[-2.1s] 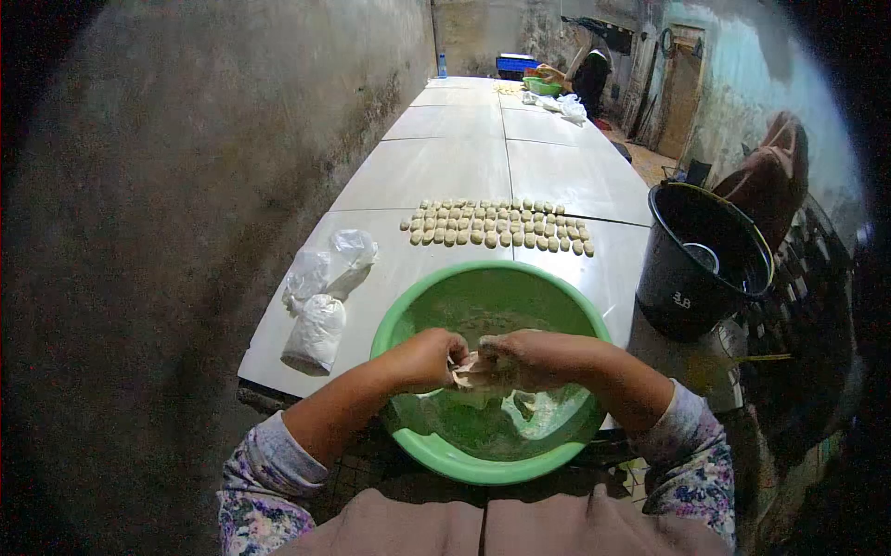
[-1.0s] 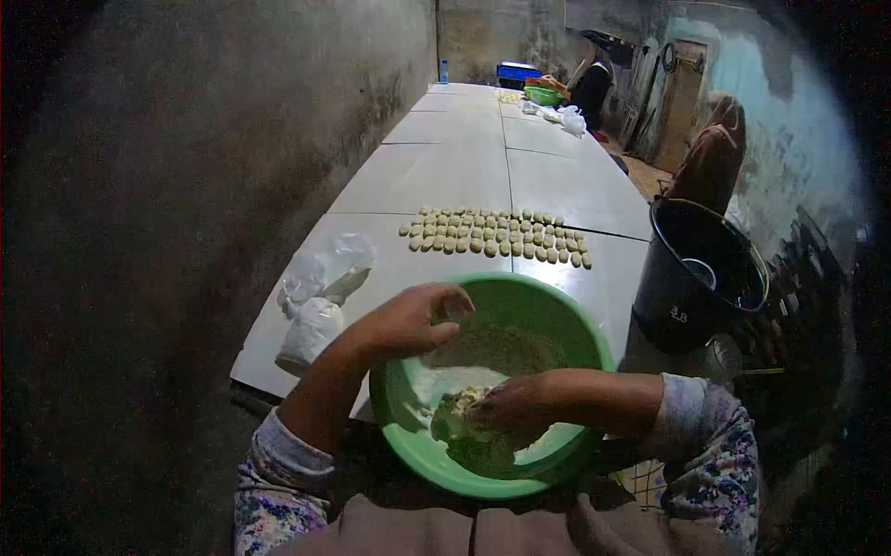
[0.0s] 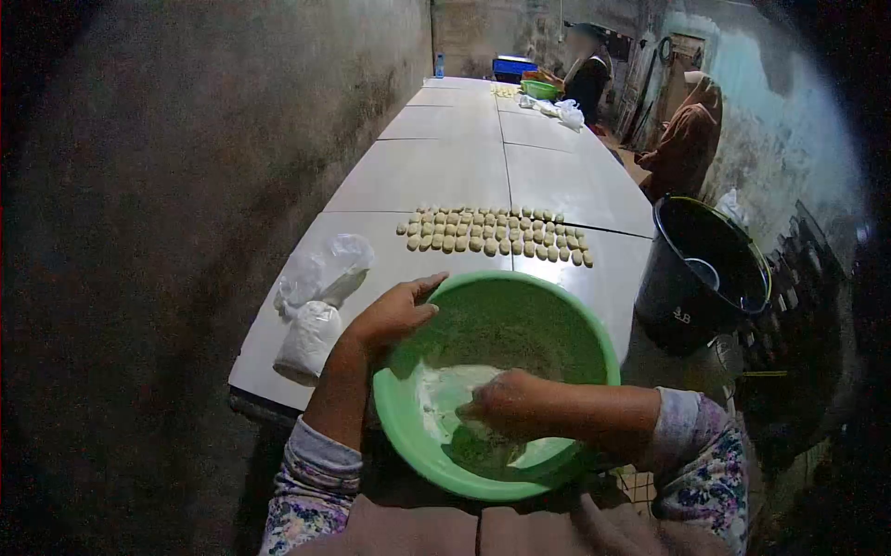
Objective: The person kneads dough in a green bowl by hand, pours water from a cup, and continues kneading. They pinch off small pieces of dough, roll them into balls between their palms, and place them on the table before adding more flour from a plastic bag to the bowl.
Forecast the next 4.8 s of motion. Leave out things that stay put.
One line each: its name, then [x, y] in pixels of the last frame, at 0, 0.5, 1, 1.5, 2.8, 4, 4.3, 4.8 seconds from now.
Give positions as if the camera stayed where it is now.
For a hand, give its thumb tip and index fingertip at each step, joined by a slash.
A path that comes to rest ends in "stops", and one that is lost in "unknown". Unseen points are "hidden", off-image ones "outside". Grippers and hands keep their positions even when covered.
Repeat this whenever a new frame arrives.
green plastic bowl: [496, 385] [498, 383] [498, 383] [500, 375] [491, 368] stops
large lump of dough: [483, 428] [494, 433] [500, 420] [486, 394] stops
clear plastic cup: [702, 275] [702, 275] [702, 275] [702, 275] [695, 262] [706, 235] [708, 226] [617, 227]
left hand: [436, 310]/[448, 274] [353, 249]/[348, 238] [335, 324]/[321, 303] [411, 343]/[399, 290] [364, 319]/[398, 326] [355, 319]/[393, 330] [364, 323]/[397, 336] [366, 320]/[405, 334]
right hand: [495, 412]/[457, 405] [506, 419]/[485, 411] [516, 410]/[495, 400] [523, 413]/[520, 407] [701, 257]/[701, 247] [717, 208]/[713, 193] [724, 203]/[724, 197] [650, 208]/[653, 191]

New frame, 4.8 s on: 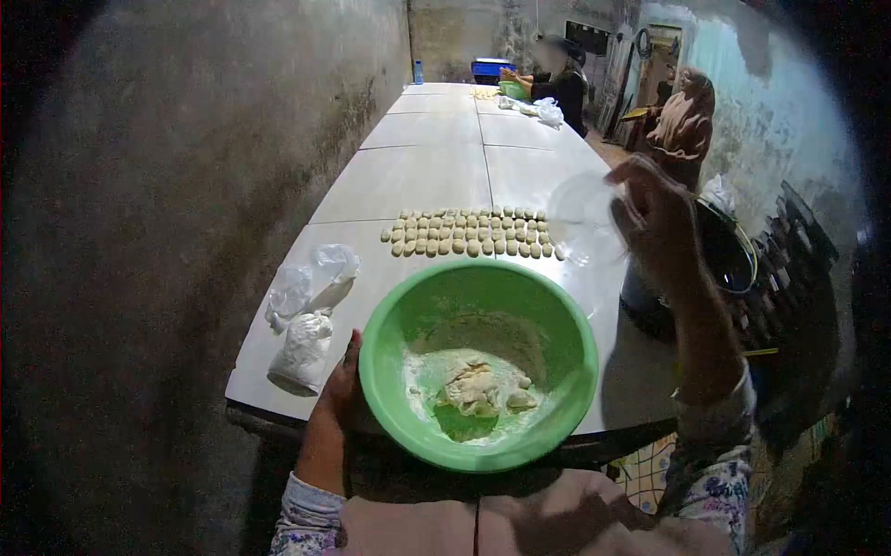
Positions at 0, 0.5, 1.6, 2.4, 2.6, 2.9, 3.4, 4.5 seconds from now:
green plastic bowl: [479, 366] [479, 365] [471, 365] [472, 396] stops
large lump of dough: [471, 388] [471, 388] [459, 396] [521, 412] [518, 441] [487, 369] [432, 398] [475, 455]
clear plastic cup: [590, 218] [511, 299] [675, 254] stops
left hand: [353, 325]/[392, 338] [361, 336]/[397, 336] [370, 352]/[382, 328] [371, 357]/[391, 344] [378, 360]/[394, 342] stops
right hand: [620, 197]/[621, 179] [519, 330]/[512, 307] [469, 395]/[433, 374] [517, 402]/[501, 379] [518, 438]/[500, 429] [484, 385]/[477, 363] [429, 402]/[417, 378] [449, 373]/[429, 374]

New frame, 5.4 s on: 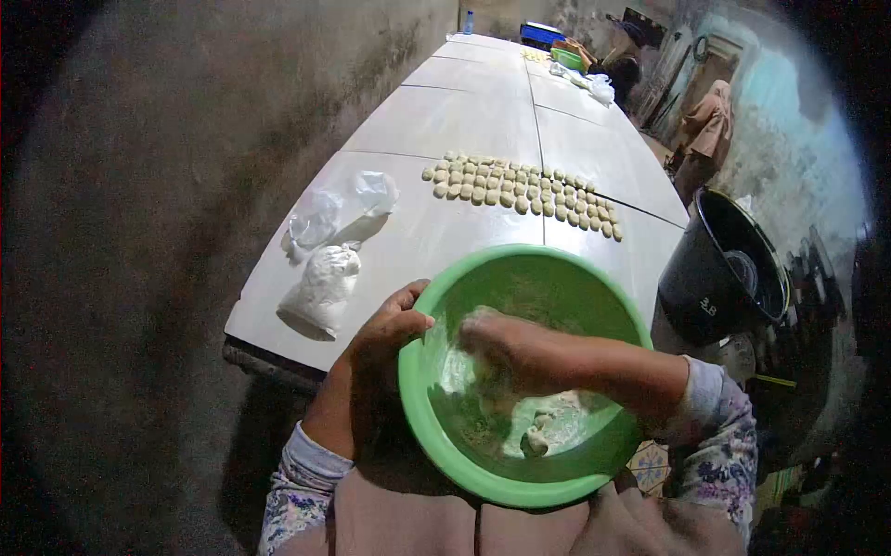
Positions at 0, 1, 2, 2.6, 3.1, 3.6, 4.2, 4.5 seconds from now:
green plastic bowl: [525, 375] [526, 379] [517, 366] [512, 359] stops
large lump of dough: [490, 378] [524, 434] [487, 410] [480, 341] [457, 380] [476, 361] [466, 398] [467, 350]
left hand: [431, 319]/[446, 293] [433, 316]/[447, 295] [421, 295]/[434, 285] stops
right hand: [486, 384]/[465, 346] [541, 442]/[531, 432] [491, 432]/[480, 429] [496, 343]/[486, 291] [470, 383]/[437, 352] [504, 363]/[462, 319] [474, 403]/[443, 384] [478, 349]/[470, 332]

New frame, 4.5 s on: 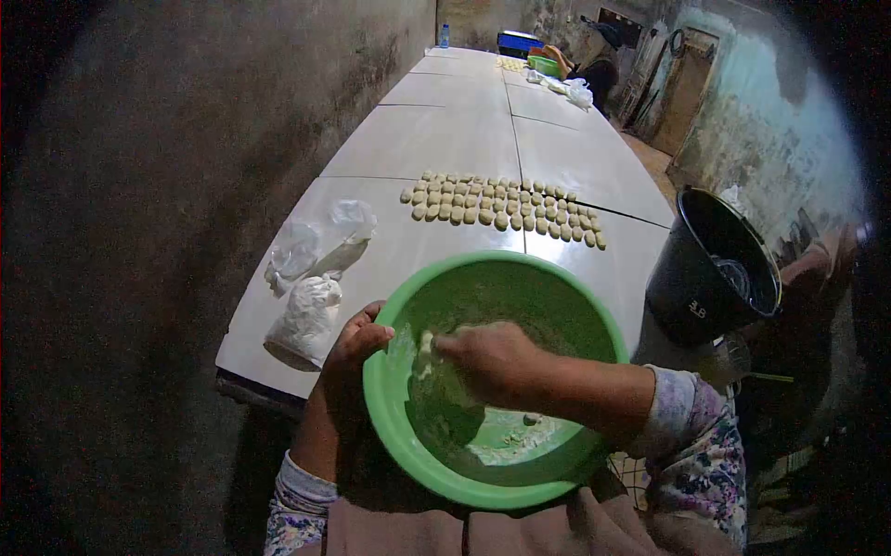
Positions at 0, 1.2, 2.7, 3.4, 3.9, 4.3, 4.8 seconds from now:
green plastic bowl: [496, 379] [492, 382] [513, 346] stops
large lump of dough: [448, 375] [496, 379] [507, 347] [516, 308] [482, 410] [482, 377] [482, 377]
left hand: [389, 325]/[404, 312] [383, 325]/[402, 309] [522, 298]/[523, 284] [529, 325]/[544, 294] [483, 423]/[492, 391] [461, 330]/[447, 319] [531, 264]/[524, 286]
right hand: [458, 374]/[450, 357] [509, 376]/[487, 347] [525, 352]/[511, 338] [527, 302]/[518, 293] [554, 367]/[536, 361] [522, 350]/[518, 345] [546, 285]/[533, 267]

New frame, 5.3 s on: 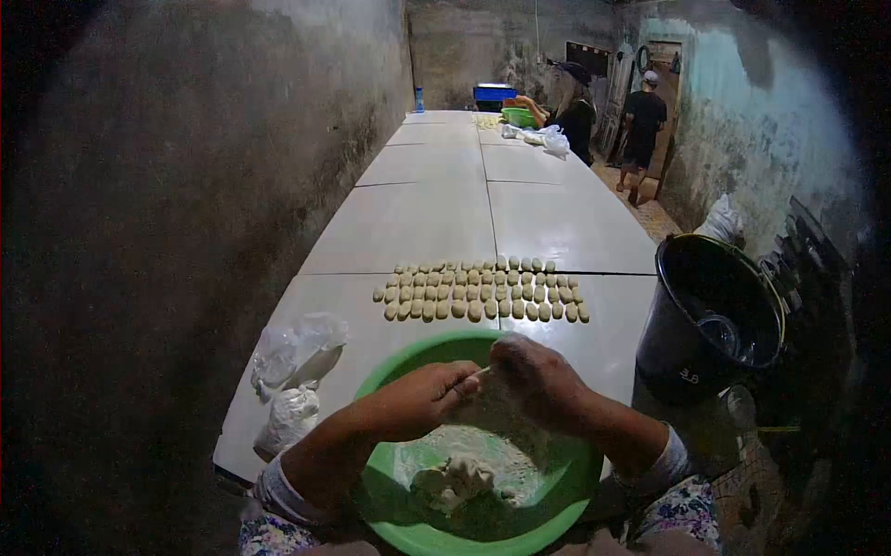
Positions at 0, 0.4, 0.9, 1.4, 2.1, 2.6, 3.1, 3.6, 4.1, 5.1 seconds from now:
left hand: [481, 383]/[473, 389] [464, 380]/[468, 400] [460, 366]/[458, 390] [467, 356]/[475, 367] [463, 346]/[460, 387] [473, 353]/[474, 368] [488, 353]/[494, 344] [489, 301]/[505, 302] [461, 292]/[512, 310] [502, 385]/[496, 414]
right hand: [500, 377]/[495, 363] [536, 320]/[535, 312] [521, 443]/[509, 437] [505, 432]/[505, 424] [506, 425]/[505, 416] [502, 405]/[499, 395] [507, 402]/[481, 385] [525, 391]/[516, 379] [504, 376]/[501, 342] [516, 382]/[508, 339]

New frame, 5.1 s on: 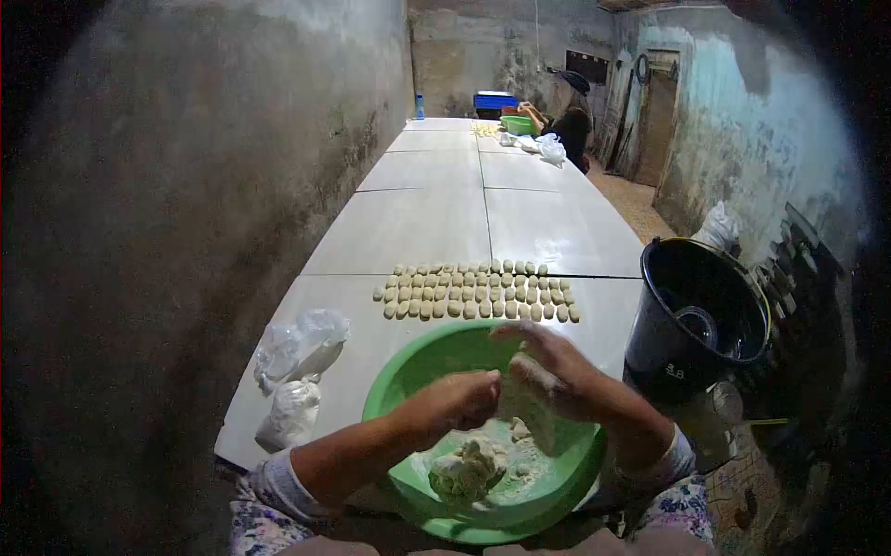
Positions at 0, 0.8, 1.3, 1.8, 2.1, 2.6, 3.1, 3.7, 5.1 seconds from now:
left hand: [494, 370]/[489, 398] [475, 477]/[486, 468] [510, 419]/[526, 418] [348, 368]/[447, 292] [381, 346]/[460, 320] [390, 411]/[382, 293] [346, 360]/[445, 319] [423, 309]/[482, 305] [487, 349]/[497, 354]
right hand: [506, 367]/[500, 330] [505, 355]/[489, 354] [543, 333]/[515, 311] [432, 400]/[417, 320] [410, 429]/[405, 298] unknown

